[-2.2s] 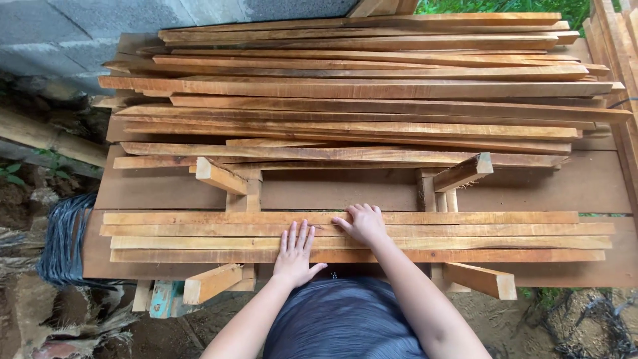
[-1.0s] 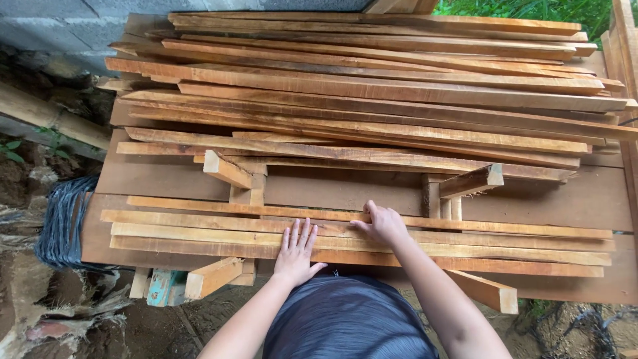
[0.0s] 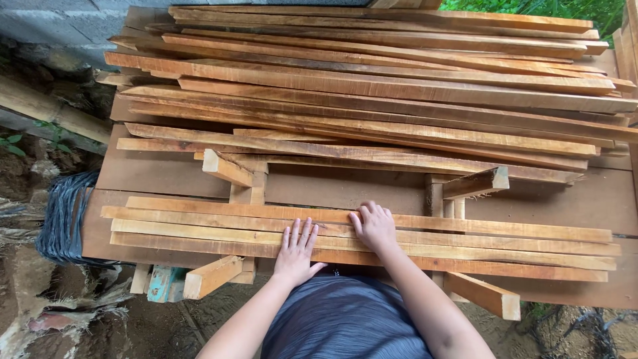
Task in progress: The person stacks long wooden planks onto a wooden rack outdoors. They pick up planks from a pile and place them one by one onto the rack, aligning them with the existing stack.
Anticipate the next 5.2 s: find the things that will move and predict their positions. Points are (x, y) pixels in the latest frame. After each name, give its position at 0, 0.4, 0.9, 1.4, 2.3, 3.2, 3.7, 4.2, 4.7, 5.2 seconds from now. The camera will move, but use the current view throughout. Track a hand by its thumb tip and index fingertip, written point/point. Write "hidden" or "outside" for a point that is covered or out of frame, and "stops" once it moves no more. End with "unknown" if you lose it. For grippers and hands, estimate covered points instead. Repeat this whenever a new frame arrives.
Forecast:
long tan saw-marked wooden plank: (369, 86) (369, 86) (369, 86) (369, 86) (369, 86) (369, 86) (369, 86) (361, 100) (372, 98) (362, 211)
left hand: (323, 267)/(316, 227) (323, 267)/(316, 227) (322, 268)/(316, 228) (321, 266)/(317, 227) (319, 266)/(316, 227) (326, 269)/(315, 226) (340, 162)/(328, 137) (325, 116)/(318, 98) (319, 106)/(317, 90) (298, 217)/(308, 192)
right hand: (352, 215)/(359, 213) (339, 225)/(359, 221) (339, 226)/(358, 220) (347, 220)/(354, 213) (336, 226)/(358, 219) (335, 223)/(358, 223) (376, 152)/(379, 149) (408, 122)/(419, 103) (423, 118)/(436, 102) (406, 229)/(414, 209)

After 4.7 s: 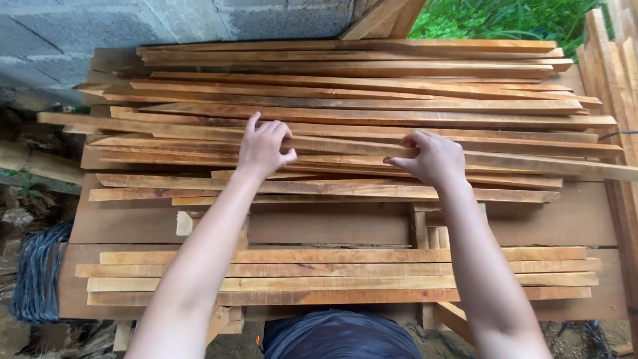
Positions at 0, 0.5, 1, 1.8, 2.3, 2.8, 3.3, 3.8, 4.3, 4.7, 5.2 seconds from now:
long tan saw-marked wooden plank: (341, 147) (337, 267) (337, 284) (334, 296) (338, 295) (338, 296) (336, 295) (324, 294) (326, 294) (331, 296) (333, 298)
left hand: (290, 152)/(285, 136) (272, 276)/(282, 248) (285, 290)/(286, 270) (286, 302)/(287, 285) (295, 307)/(296, 284) (298, 304)/(298, 286) (300, 303)/(297, 285) (306, 306)/(304, 286) (304, 303)/(301, 285) (314, 302)/(313, 285) (330, 305)/(332, 288)
right hand: (395, 161)/(408, 144) (386, 279)/(393, 258) (371, 292)/(375, 275) (373, 302)/(377, 282) (367, 306)/(371, 287) (368, 306)/(368, 288) (362, 310)/(366, 284) (354, 307)/(362, 288) (351, 307)/(361, 288) (335, 298)/(346, 287) (336, 264)/(353, 255)

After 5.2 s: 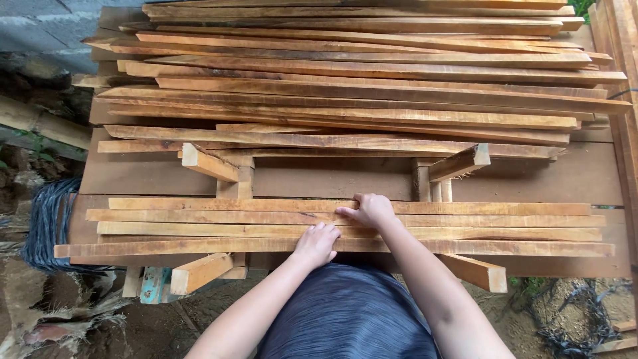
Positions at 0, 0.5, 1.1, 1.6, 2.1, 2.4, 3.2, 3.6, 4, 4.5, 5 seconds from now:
light orange square-ended wooden plank: (349, 206) (348, 217) (349, 234) stops
left hand: (332, 253)/(335, 237) (335, 250)/(336, 228) (322, 256)/(316, 222) (321, 255)/(321, 223) (327, 257)/(323, 223) (329, 245)/(320, 226) (323, 253)/(324, 220) (326, 253)/(325, 220) (327, 248)/(325, 227) (330, 239)/(329, 220) (332, 251)/(330, 222)
right hand: (338, 211)/(356, 206) (351, 228)/(353, 209) (348, 236)/(352, 223) (350, 256)/(352, 223) (343, 242)/(351, 224) (345, 237)/(354, 228) (338, 243)/(341, 221) (341, 238)/(353, 223) (341, 241)/(351, 226) (342, 240)/(347, 223) (340, 239)/(345, 223)

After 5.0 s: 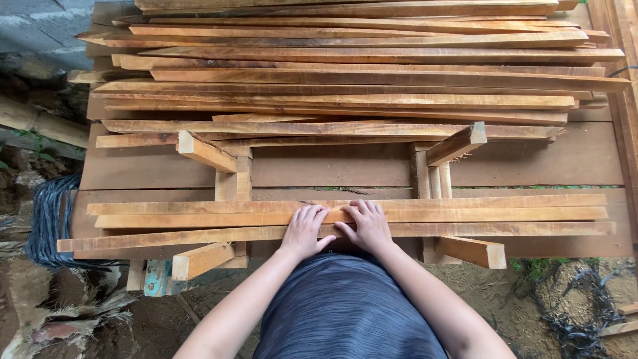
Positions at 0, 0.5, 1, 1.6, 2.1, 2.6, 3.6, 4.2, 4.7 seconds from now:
reddish wooden plank with bark edge: (389, 78) (389, 78) (389, 78) (389, 78) (389, 78) (375, 99) (362, 126) (364, 114) (364, 114)
orange wooden plank with dark knot: (359, 67) (359, 67) (359, 67) (359, 67) (359, 67) (359, 67) (359, 67) (359, 67) (351, 79)
left hand: (331, 239)/(328, 210) (327, 242)/(328, 210) (330, 242)/(328, 212) (338, 237)/(329, 228) (319, 110)/(315, 92) (300, 119)/(299, 105) (319, 139)/(308, 134) (309, 104)/(297, 83) (310, 108)/(297, 92)
right hand: (338, 225)/(343, 210) (337, 210)/(349, 200) (331, 207)/(352, 211) (332, 213)/(343, 217) (373, 100)/(383, 84) (388, 122)/(397, 103) (358, 137)/(364, 131) (370, 97)/(381, 79) (362, 98)/(378, 88)

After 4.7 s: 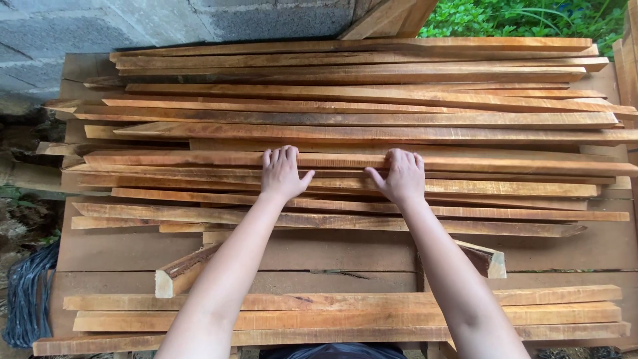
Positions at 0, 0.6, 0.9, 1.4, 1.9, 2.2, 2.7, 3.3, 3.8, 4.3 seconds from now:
orange wooden plank with dark knot: (359, 161) (373, 222) stops
brown wooden plank with pointed tip: (377, 134) (377, 134) (370, 132) (363, 143) (360, 244) (346, 344) (355, 302) (339, 300) stops
left hand: (309, 175)/(295, 158) (312, 148)/(296, 118) (300, 153)/(293, 130) (291, 145)/(287, 122) (316, 223)/(312, 191) (316, 334)/(308, 304) (308, 292)/(302, 273) (318, 305)/(309, 274) (319, 308)/(307, 278) (319, 306)/(308, 272)
right hand: (370, 170)/(390, 158) (381, 142)/(402, 117) (380, 150)/(397, 126) (390, 155)/(402, 135) (383, 239)/(407, 220) (369, 332)/(382, 311) (344, 298)/(353, 279) (341, 296)/(347, 282) (337, 293)/(346, 281) (330, 293)/(337, 278)

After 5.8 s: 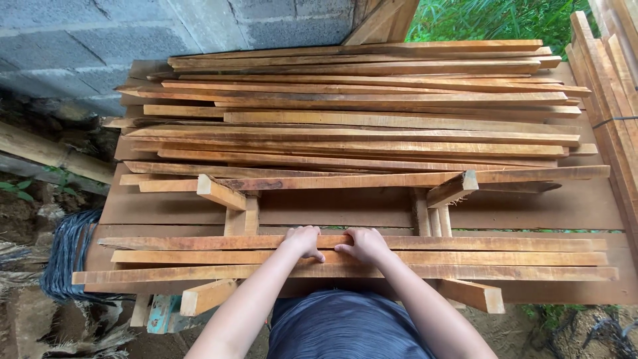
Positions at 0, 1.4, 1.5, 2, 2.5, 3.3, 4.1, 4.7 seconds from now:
orange wooden plank with dark knot: (375, 181) (375, 181) (375, 181) (375, 181) (375, 181) (375, 181) (354, 161) (333, 145)
left hand: (322, 262)/(317, 238) (321, 258)/(318, 233) (321, 257)/(318, 234) (320, 278)/(317, 231) (317, 280)/(317, 234) (317, 203)/(310, 178) (294, 173)/(295, 159) (301, 162)/(286, 135)
right hand: (338, 249)/(345, 238) (336, 243)/(340, 234) (335, 243)/(342, 234) (329, 241)/(344, 241) (316, 249)/(345, 243) (353, 192)/(361, 171) (360, 173)/(363, 155) (379, 156)/(381, 133)

